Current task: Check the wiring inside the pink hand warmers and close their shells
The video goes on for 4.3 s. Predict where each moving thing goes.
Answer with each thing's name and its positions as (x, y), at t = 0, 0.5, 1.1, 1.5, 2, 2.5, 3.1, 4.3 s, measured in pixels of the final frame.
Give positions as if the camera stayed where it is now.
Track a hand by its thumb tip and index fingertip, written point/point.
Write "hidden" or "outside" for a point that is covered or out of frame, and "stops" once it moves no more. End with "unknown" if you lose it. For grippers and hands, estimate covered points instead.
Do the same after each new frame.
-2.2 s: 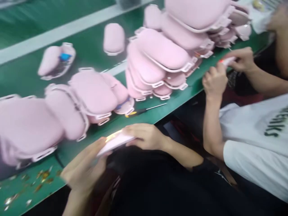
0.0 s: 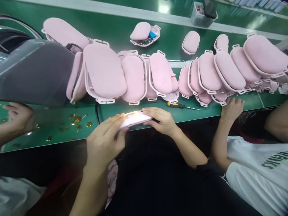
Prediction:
pink hand warmer: (134, 120) (135, 117) (157, 123) (165, 126) (169, 122) (161, 120) stops
left hand: (127, 125)/(128, 118) (128, 120)/(130, 115) (148, 128)/(149, 118) (155, 131)/(159, 125) (158, 125)/(167, 125) (159, 119)/(161, 114) (157, 121)/(162, 118) (160, 121)/(161, 118)
right hand: (142, 124)/(139, 115) (139, 125)/(140, 110) (173, 131)/(166, 116) (179, 135)/(178, 123) (173, 129)/(174, 121) (168, 121)/(166, 115) stops

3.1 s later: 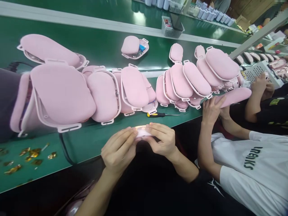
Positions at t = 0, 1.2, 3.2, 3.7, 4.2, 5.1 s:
pink hand warmer: (142, 132) (142, 132) (191, 44) (125, 43) (139, 51) (139, 51)
pink hand warmer: (135, 47) (135, 47) (135, 47) (135, 47) (135, 84) (135, 155)
right hand: (143, 135)/(143, 131) (145, 134)/(144, 131) (194, 27)/(211, 7) (111, 27)/(117, 23) outside (140, 149)/(134, 132)

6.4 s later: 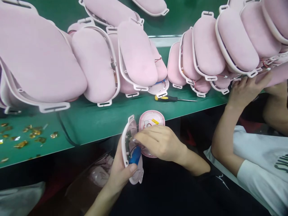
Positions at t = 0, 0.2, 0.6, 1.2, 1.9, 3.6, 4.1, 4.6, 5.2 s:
pink hand warmer: (140, 144) (140, 144) (140, 144) (140, 145) (134, 143) (129, 146) (128, 145) (131, 147) (135, 148)
left hand: (135, 161)/(132, 130) (137, 162)/(134, 130) (138, 163)/(130, 130) (143, 162)/(131, 130) (132, 163)/(123, 131) (122, 159)/(129, 137) unknown
right hand: (138, 139)/(133, 138) (137, 138)/(134, 139) (139, 139)/(137, 139) (140, 136)/(137, 138) (149, 136)/(143, 138) (125, 136)/(126, 135) (126, 136)/(126, 136) (129, 133)/(133, 137) (135, 135)/(138, 140)

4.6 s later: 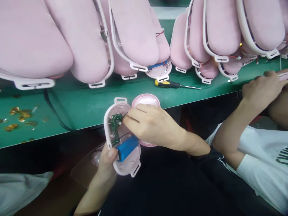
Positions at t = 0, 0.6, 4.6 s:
pink hand warmer: (130, 133) (133, 135) (142, 143)
left hand: (118, 145)/(127, 126) (123, 146)/(130, 123) (130, 151)/(142, 124)
right hand: (127, 118)/(131, 123) (133, 121)/(136, 126) (141, 124)/(145, 128)

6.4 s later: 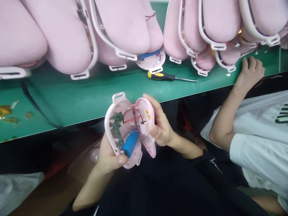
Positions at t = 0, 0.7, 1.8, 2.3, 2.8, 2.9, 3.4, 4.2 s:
pink hand warmer: (132, 130) (137, 131) (133, 145) (143, 129) (108, 132) (105, 114) (130, 118) (148, 103)
right hand: (140, 133)/(140, 95) (137, 131)/(136, 96) (146, 150)/(136, 129) (162, 136)/(157, 123) (152, 115)/(148, 100) (139, 121)/(134, 96) (135, 150)/(129, 134) (151, 109)/(147, 102)

